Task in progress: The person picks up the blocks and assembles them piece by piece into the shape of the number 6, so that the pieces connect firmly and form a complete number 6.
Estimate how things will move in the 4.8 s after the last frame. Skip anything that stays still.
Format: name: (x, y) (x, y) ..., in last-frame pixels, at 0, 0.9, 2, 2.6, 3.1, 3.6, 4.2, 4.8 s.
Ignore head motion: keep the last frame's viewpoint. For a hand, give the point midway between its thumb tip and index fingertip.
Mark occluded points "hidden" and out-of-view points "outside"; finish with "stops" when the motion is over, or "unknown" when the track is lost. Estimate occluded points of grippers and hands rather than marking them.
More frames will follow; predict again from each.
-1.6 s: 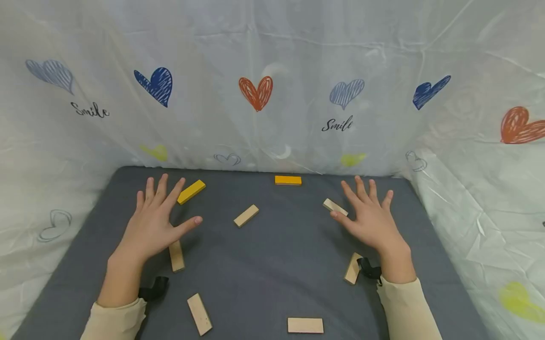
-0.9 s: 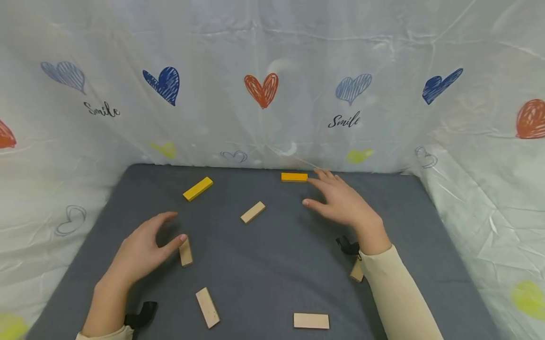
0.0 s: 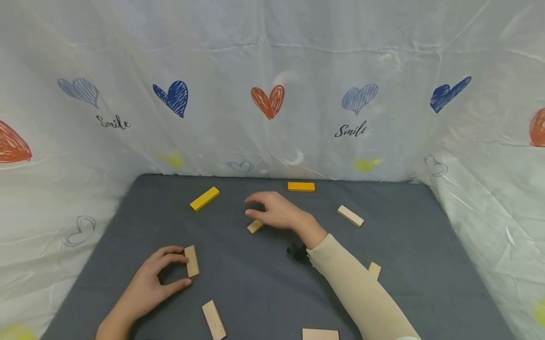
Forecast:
yellow block: (204, 198) (204, 198) (205, 198) (206, 200) (209, 202) (213, 204) (230, 201) (240, 204)
plain wooden block: (192, 261) (192, 261) (192, 261) (193, 260) (193, 260) (195, 258) (218, 246) (229, 238)
left hand: (189, 273) (190, 272) (190, 271) (190, 270) (191, 270) (191, 267) (214, 253) (225, 244)
right hand: (243, 208) (216, 199) (206, 196) (208, 195) (212, 194) (216, 196) (232, 193) (243, 196)

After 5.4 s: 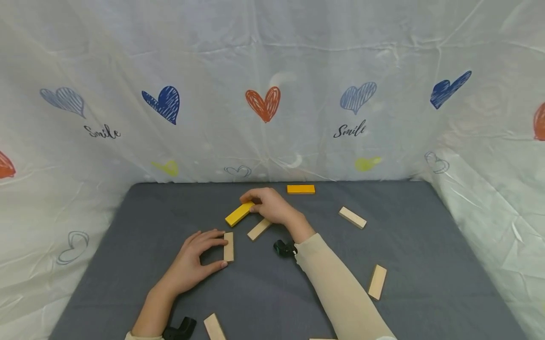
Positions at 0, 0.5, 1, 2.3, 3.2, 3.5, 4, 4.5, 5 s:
right hand: (243, 205) (242, 207) (241, 208) (242, 205) (277, 189) (291, 184) (304, 181) (306, 182) (303, 186)

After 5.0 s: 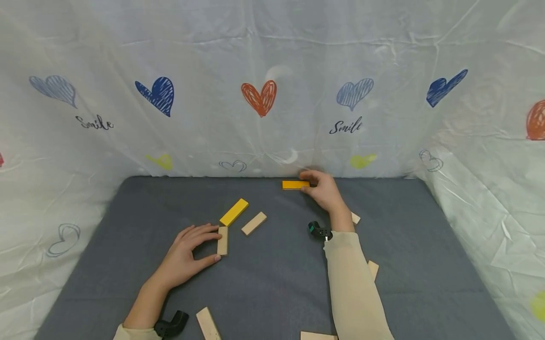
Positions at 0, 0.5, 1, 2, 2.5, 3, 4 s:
orange block: (296, 185) (296, 186) (295, 186) (294, 188) (286, 187) (281, 188) (269, 192)
right hand: (298, 182) (299, 184) (299, 183) (298, 185) (291, 184) (285, 184) (272, 189)

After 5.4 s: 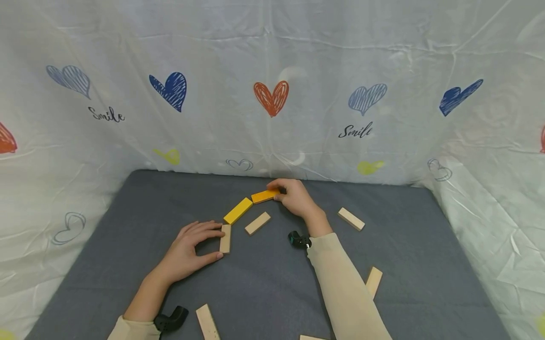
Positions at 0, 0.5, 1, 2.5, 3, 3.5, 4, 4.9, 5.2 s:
plain wooden block: (258, 223) (258, 223) (258, 223) (258, 223) (257, 223) (257, 223) (257, 224) (251, 226) (248, 228)
right hand: (268, 192) (268, 193) (268, 191) (260, 217) (258, 220) (258, 221) (259, 220) (253, 222) (250, 224)

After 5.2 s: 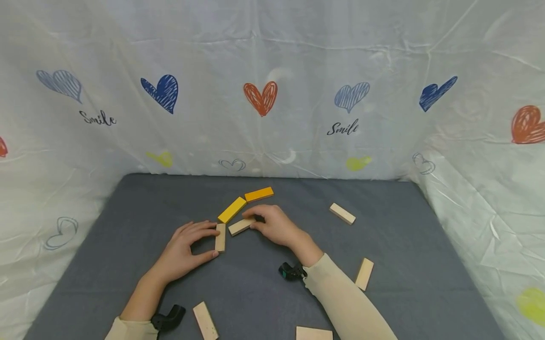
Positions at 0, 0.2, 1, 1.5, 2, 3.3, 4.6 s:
right hand: (244, 222) (243, 223) (241, 225) (240, 228) (240, 228) (265, 207) (323, 205)

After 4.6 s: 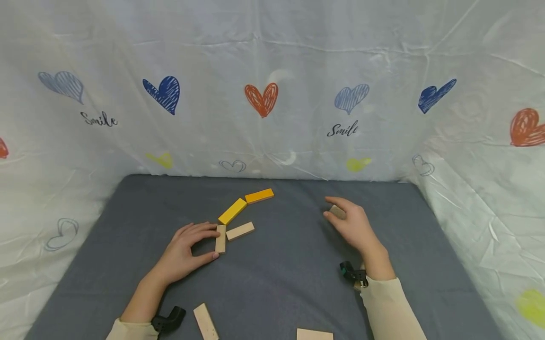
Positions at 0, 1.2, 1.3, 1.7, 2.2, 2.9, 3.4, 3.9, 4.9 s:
plain wooden block: (341, 214) (342, 215) (342, 215) (342, 215) (342, 214) (341, 213) (340, 213) (339, 210) (327, 209)
right hand: (323, 206) (340, 212) (340, 212) (340, 212) (340, 212) (339, 211) (337, 210) (337, 208) (325, 206)

